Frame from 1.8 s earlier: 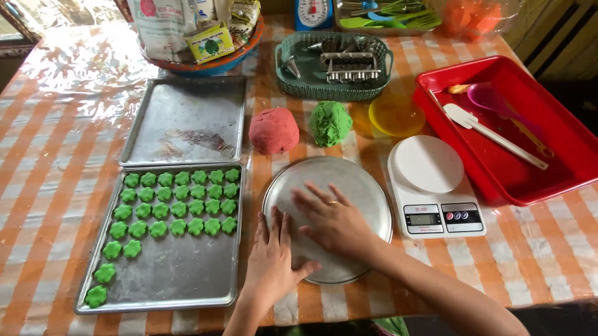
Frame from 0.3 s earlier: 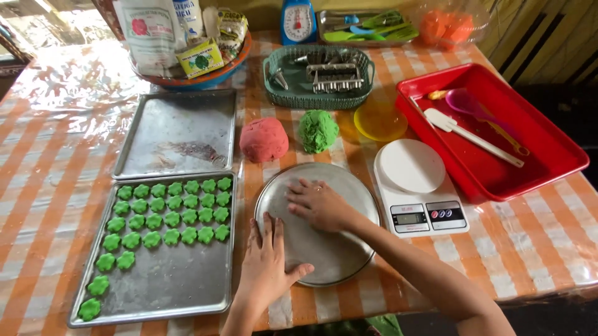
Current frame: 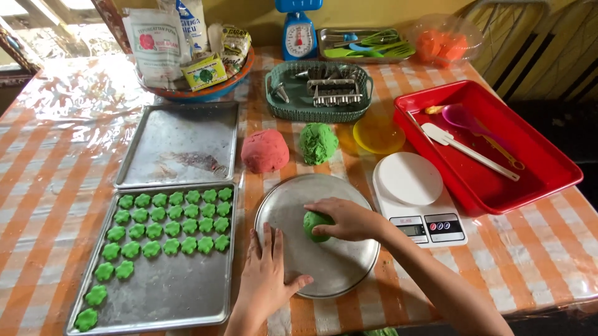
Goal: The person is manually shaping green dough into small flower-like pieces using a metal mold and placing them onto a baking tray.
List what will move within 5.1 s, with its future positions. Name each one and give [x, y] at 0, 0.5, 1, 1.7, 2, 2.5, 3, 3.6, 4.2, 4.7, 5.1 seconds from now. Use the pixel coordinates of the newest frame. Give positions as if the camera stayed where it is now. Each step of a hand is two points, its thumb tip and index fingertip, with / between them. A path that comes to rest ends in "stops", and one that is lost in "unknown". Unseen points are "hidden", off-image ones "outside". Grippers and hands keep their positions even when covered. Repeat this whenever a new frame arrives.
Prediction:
small portion of smooth green dough: [316, 226] [317, 224] [318, 223] hidden hidden hidden hidden hidden [316, 210] [312, 224] [318, 223]
right hand: [314, 231]/[304, 208] [309, 198]/[306, 180] [316, 193]/[304, 187] [283, 223]/[281, 192] [305, 209]/[299, 186] [279, 226]/[278, 191] [268, 199]/[269, 167] [292, 199]/[284, 173] [289, 208]/[289, 175] [296, 197]/[281, 190] [310, 186]/[286, 196]

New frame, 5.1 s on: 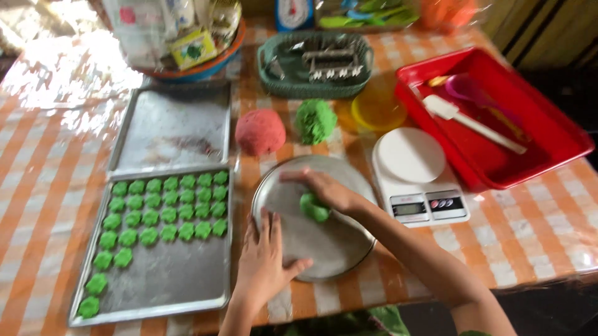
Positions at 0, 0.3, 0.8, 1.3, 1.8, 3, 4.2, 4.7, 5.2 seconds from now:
small portion of smooth green dough: [315, 206] [315, 200] [315, 200] [315, 200] [315, 200] [313, 185] stops
steel rolling pin: [432, 115] [432, 115] [446, 113] [323, 172] [315, 185] [313, 172] [315, 207] [311, 183] [310, 168]
left hand: [311, 261]/[275, 215] [309, 264]/[273, 215] [310, 262]/[273, 214] [300, 250]/[267, 201] [289, 197]/[289, 175] [304, 161]/[289, 163] [309, 230]/[289, 196] [303, 167]/[290, 147] [289, 131]/[274, 113]
right hand: [304, 169]/[281, 179] [423, 104]/[420, 94] [463, 141]/[468, 135] [363, 185]/[369, 178] [339, 192]/[347, 182] [318, 158]/[329, 164] [329, 220]/[334, 188] [310, 163]/[316, 136] [309, 130]/[323, 99]

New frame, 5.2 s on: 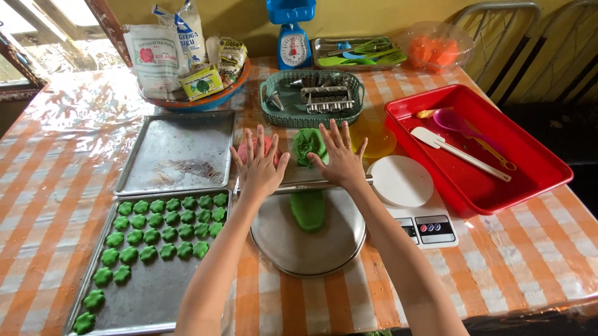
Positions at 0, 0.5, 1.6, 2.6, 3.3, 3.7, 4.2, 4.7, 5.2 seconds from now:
steel rolling pin: [305, 187] [305, 186] [309, 231] [304, 213] [304, 195] [304, 188] [303, 190] [304, 198] [305, 213]
left hand: [288, 154]/[275, 137] [291, 160]/[284, 146] [308, 283]/[290, 226] [306, 220]/[287, 199] [284, 179]/[270, 196] [282, 161]/[270, 177] [282, 165]/[280, 173] [285, 185]/[282, 182] [289, 217]/[282, 198]
right hand: [306, 153]/[321, 125] [309, 160]/[319, 135] [320, 274]/[329, 218] [304, 209]/[310, 187] [316, 167]/[324, 175] [317, 155]/[326, 164] [318, 155]/[328, 163] [320, 176]/[328, 168] [322, 202]/[326, 188]

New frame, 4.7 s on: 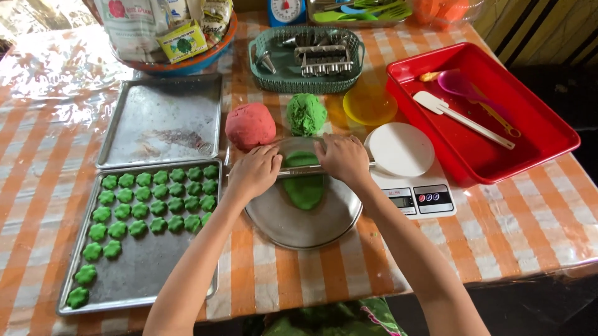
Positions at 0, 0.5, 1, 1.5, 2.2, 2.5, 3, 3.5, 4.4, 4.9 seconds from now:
small portion of smooth green dough: [303, 181] [302, 182] [302, 202] [301, 206] [301, 196] [301, 195] [301, 191] stops
steel rolling pin: [301, 170] [301, 186] [303, 216] [304, 231] [298, 186] [297, 172] [297, 167] [299, 185] [303, 218] [301, 197]
left hand: [280, 157]/[276, 153] [285, 190]/[277, 170] [303, 279]/[277, 204] [302, 277]/[280, 229] [299, 184]/[272, 177] [283, 150]/[267, 166] [283, 146]/[275, 158] [293, 197]/[280, 168] [300, 258]/[287, 226] [318, 236]/[284, 186]
right hand: [318, 146]/[326, 138] [320, 174]/[323, 159] [314, 245]/[327, 193] [325, 270]/[331, 218] [304, 172]/[315, 163] [309, 146]/[327, 155] [312, 139]/[324, 145] [316, 175]/[319, 159] [326, 254]/[329, 217] [307, 214]/[320, 171]

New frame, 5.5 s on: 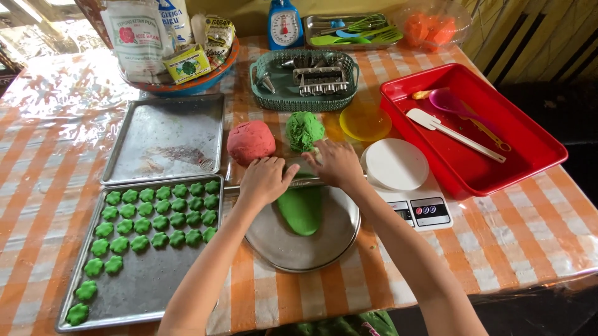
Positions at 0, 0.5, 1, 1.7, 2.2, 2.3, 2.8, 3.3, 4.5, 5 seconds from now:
steel rolling pin: [298, 183] [296, 169] [295, 167] [298, 190] [295, 219] [296, 223] [296, 235] [299, 239] [422, 132] [430, 142]
left hand: [298, 167]/[281, 173] [291, 144]/[274, 162] [293, 145]/[278, 160] [309, 237]/[289, 176] [303, 276]/[288, 215] [303, 277]/[288, 220] [304, 277]/[283, 233] [294, 258]/[281, 215] [318, 135]/[321, 114] [317, 87]/[301, 80]
right hand: [305, 156]/[315, 147] [313, 126]/[322, 133] [307, 120]/[315, 127] [317, 183]/[323, 167] [329, 275]/[324, 204] [329, 272]/[326, 210] [333, 268]/[326, 229] [339, 232]/[331, 224] [452, 155]/[451, 167] [452, 163]/[447, 165]

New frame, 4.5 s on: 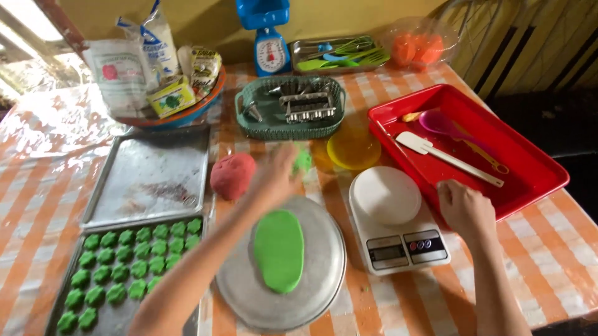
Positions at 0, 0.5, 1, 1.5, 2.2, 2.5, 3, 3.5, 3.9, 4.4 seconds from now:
steel rolling pin: [411, 161] [420, 171] [427, 156] [428, 180] stops
metal flower mold with handle: [309, 111] [317, 119] [303, 115] [264, 253] [281, 256] [281, 257] [282, 269] [281, 257] stops
left hand: [301, 171]/[303, 149] [304, 114]/[288, 107] [303, 120]/[283, 125] [272, 291]/[262, 289] [285, 291]/[277, 285] [287, 288]/[275, 290] [300, 229]/[302, 209] [315, 212]/[315, 210] [316, 213]/[318, 218] [320, 215]/[318, 218]
right hand: [443, 187]/[444, 198] [444, 195]/[439, 196] [467, 175]/[461, 163] [278, 229]/[263, 215] [282, 221]/[266, 221] [278, 227]/[265, 226] [324, 197]/[307, 187] [319, 225]/[323, 217] [302, 280]/[295, 228] [294, 262]/[291, 224]

